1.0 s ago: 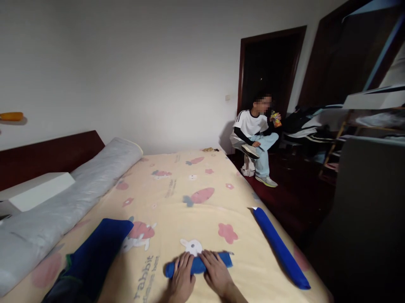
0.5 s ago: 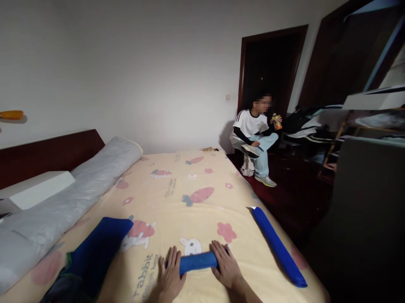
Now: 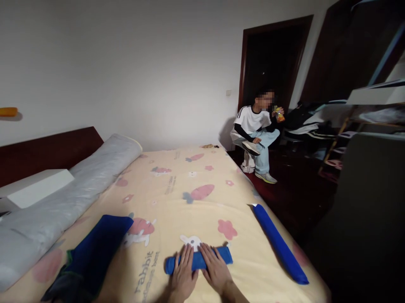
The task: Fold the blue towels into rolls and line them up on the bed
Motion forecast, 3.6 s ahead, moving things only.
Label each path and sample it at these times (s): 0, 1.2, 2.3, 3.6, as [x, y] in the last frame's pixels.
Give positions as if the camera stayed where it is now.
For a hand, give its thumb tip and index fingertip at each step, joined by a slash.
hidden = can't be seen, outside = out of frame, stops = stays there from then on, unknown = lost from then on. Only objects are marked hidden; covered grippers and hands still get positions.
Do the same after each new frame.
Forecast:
rolled blue towel: [199, 260] [197, 255] [227, 279] [260, 230]
left hand: [192, 270]/[193, 248] [179, 272]/[182, 255] unknown
right hand: [202, 269]/[200, 248] [214, 248]/[213, 242] [229, 257]/[221, 247] [276, 263]/[265, 258]

